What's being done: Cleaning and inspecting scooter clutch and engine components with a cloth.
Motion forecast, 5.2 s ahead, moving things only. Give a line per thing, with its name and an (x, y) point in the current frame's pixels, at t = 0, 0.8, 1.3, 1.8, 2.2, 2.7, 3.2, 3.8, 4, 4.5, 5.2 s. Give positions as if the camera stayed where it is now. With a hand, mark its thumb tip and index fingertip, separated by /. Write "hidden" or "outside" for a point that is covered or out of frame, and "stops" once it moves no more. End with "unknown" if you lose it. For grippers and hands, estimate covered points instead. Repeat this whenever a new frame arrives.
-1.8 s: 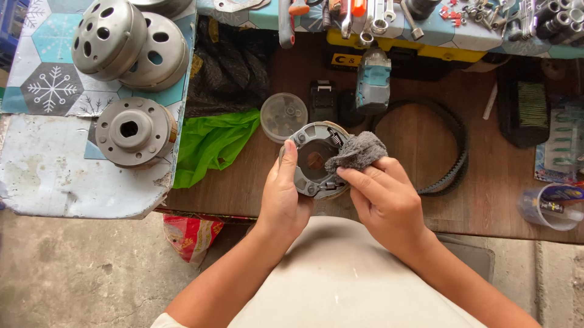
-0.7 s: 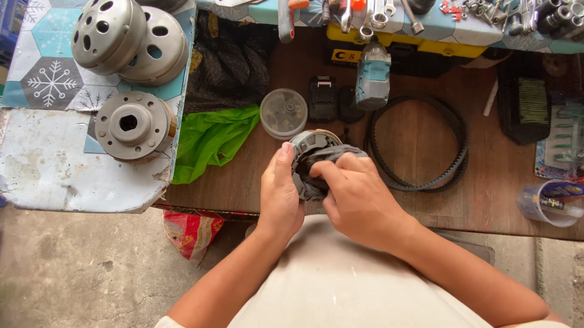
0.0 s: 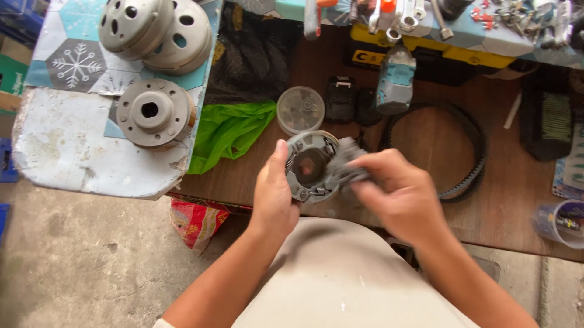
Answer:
grey metal clutch shoe assembly: (312, 166) (149, 107) (153, 109) (150, 109) (137, 114) (141, 114) (143, 115) (145, 109) (144, 112) (136, 106) (151, 135)
grey metal clutch shoe assembly: (153, 112) (153, 112) (153, 112) (173, 124) (162, 129) (158, 135) (153, 138) (154, 133) (155, 132) (126, 127) (165, 123)
grey cloth: (347, 164) (378, 157) (378, 158) (378, 158) (381, 160) (376, 162) (373, 162) (375, 161) (375, 161) (386, 155) (374, 157)
left hand: (279, 144)/(301, 144) (190, 121)/(167, 97) (202, 127)/(128, 82) (197, 138)/(111, 92) (194, 124)/(90, 111) (188, 144)/(88, 104) (190, 133)/(92, 113) (194, 120)/(97, 117) (191, 124)/(97, 117) (198, 132)/(70, 86) (196, 153)/(112, 113)
right hand: (357, 186)/(354, 164) (415, 156)/(414, 136) (413, 156)/(411, 136) (412, 154)/(410, 135) (422, 150)/(422, 134) (403, 153)/(404, 139) (400, 153)/(400, 140) (400, 154)/(401, 141) (404, 153)/(404, 141) (422, 154)/(436, 135) (221, 117)/(219, 110)

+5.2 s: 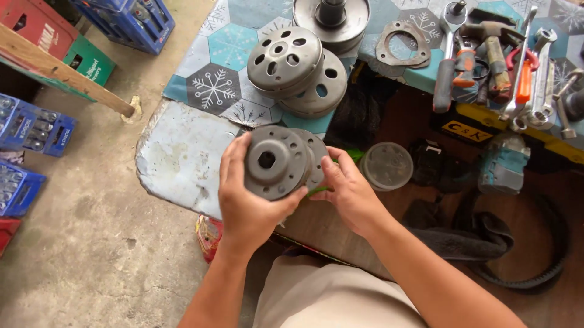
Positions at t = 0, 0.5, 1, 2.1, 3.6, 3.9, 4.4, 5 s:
grey metal clutch shoe assembly: (270, 161) (226, 178) (232, 182) (238, 185) (231, 174) (235, 176) stops
grey metal clutch shoe assembly: (303, 159) (302, 173) (305, 187) (313, 188) (304, 185) (308, 183) (308, 180) (313, 177)
left hand: (302, 188)/(247, 133) (254, 204)/(203, 150) (262, 207)/(206, 155) (266, 213)/(212, 155) (250, 213)/(228, 135) (248, 216)/(234, 136) (263, 207)/(203, 143) (261, 216)/(205, 145)
right hand: (326, 158)/(314, 148) (318, 182)/(321, 166) (322, 186)/(324, 173) (329, 186)/(331, 172) (322, 184)/(323, 171) (324, 184)/(325, 171) (324, 181)/(324, 167) (328, 177)/(327, 163)

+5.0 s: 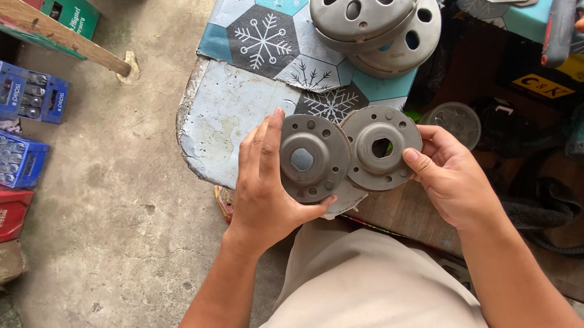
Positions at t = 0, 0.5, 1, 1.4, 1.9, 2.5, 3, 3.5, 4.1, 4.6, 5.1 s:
grey metal clutch shoe assembly: (307, 159) (308, 159) (370, 149) (361, 148) (346, 119) (353, 119) (334, 83) (314, 74) (366, 80) stops
grey metal clutch shoe assembly: (381, 148) (381, 146) (370, 157) hidden hidden hidden (349, 100) (329, 91) (356, 102) stops
left hand: (332, 199)/(276, 112) (331, 198)/(285, 110) (371, 193)/(372, 91) (358, 194)/(362, 98) (355, 168)/(332, 71) (359, 154)/(335, 81) (370, 132)/(309, 48) (344, 117)/(286, 43) (468, 226)/(474, 197) outside (422, 166)/(440, 104)
right hand: (409, 151)/(401, 132) (412, 147)/(404, 129) (403, 166)/(396, 134) (407, 193)/(400, 173) (438, 203)/(428, 184) (473, 218)/(461, 199) (473, 210)/(461, 191) (469, 208)/(459, 190) (457, 197)/(455, 180) (474, 206)/(471, 190) (494, 223)/(524, 208)

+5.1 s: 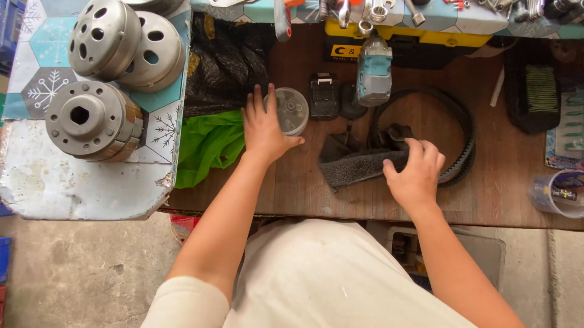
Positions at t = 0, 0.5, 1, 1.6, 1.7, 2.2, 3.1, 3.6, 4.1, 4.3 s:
clear round plastic lid: (287, 109) (301, 168) (294, 174) (328, 131) (326, 133) (240, 154) stops
clear round plastic tub: (287, 112) (301, 171) (297, 176) (296, 172) (296, 170) (296, 170) (295, 175) (297, 175) (298, 173) (308, 170)
lidded clear tub of washers: (287, 119) (301, 176) (297, 181) (297, 177) (297, 176) (297, 176) (295, 180) (297, 180) (298, 178) (305, 175)
small round metal bearing: hidden hidden hidden (306, 169) (306, 169) (306, 169) (304, 174) (328, 135) (326, 123) (326, 123)
left hand: (298, 142)/(269, 85) (300, 194)/(285, 141) (306, 193)/(278, 153) (302, 200)/(267, 148) (298, 195)/(265, 147) (228, 162)/(227, 157) (292, 194)/(283, 172) (291, 192)/(282, 169) (289, 185)/(275, 155) (304, 207)/(281, 151)
right hand: (383, 167)/(401, 141) (333, 189)/(332, 166) (313, 196)/(310, 190) (348, 132)/(349, 135) (352, 131)/(351, 135) (343, 151)/(347, 140) (308, 186)/(305, 168) (329, 148)/(332, 129) (315, 176)/(318, 165) (328, 169)/(326, 162)

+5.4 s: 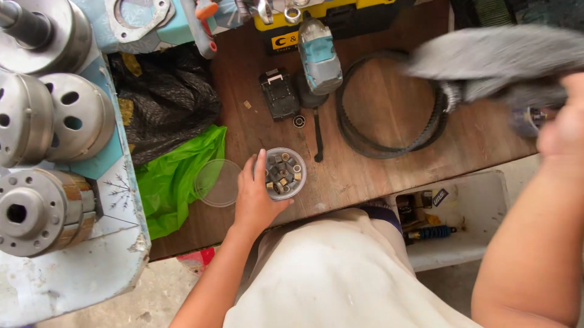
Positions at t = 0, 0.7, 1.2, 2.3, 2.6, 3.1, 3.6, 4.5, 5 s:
grey cloth: (497, 62) (484, 78) stops
clear round plastic tub: (281, 173) (295, 170) (295, 174) (289, 182) (288, 180) (275, 181) (290, 173) (358, 144) (355, 139)
lidded clear tub of washers: (281, 178) (298, 175) (298, 178) (291, 187) (289, 185) (277, 185) (292, 177) (242, 150) (239, 147)
black toothed drive belt: (391, 104) (367, 117) (375, 132) (384, 143) (392, 146) (353, 146) (357, 138) stops
black toothed drive belt: (391, 108) (391, 108) (391, 108) (391, 145) (402, 147) (372, 141) stops
bunch of small roller weights and sliders: (282, 174) (300, 169) (302, 173) (291, 183) (290, 182) (279, 181) (293, 174) (355, 146) (338, 157)
left hand: (290, 206)/(262, 152) (319, 190)/(270, 157) (320, 192)/(273, 162) (301, 206)/(264, 167) (299, 206)/(263, 167) (292, 204)/(254, 167) (303, 196)/(264, 155) (273, 160)/(224, 135) (325, 191)/(318, 162)
right hand: (531, 81)/(544, 71) (370, 177)/(364, 165) (387, 187)/(385, 180) (330, 143)/(339, 131) (338, 147)/(350, 127) (334, 180)/(332, 155) (362, 164)/(364, 138) (357, 139)/(371, 134) (351, 149)/(369, 135)

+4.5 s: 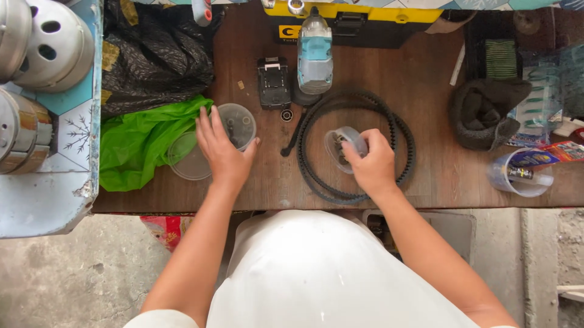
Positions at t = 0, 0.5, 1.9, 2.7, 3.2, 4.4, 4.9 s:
grey cloth: (486, 113) (486, 113) (486, 113) (446, 126) (385, 133) (354, 157) (336, 164)
clear round plastic tub: (347, 149) (344, 142) (357, 121) stops
bunch of small roller weights and sliders: (341, 150) (322, 157) (317, 135) stops
small roller weight: hidden hidden hidden (321, 150) (339, 157) (322, 166) (320, 170)
left hand: (259, 144)/(214, 108) (303, 187)/(302, 157) (304, 184)/(301, 164) (322, 153)/(320, 144) (345, 153)/(349, 151) (327, 177)/(331, 148) (316, 173)/(314, 159)
right hand: (345, 144)/(361, 142) (337, 152)/(356, 143) (449, 126)/(466, 112) (401, 155)/(419, 139) (349, 165)/(358, 148) (336, 186)/(342, 168) (327, 180)/(337, 167)

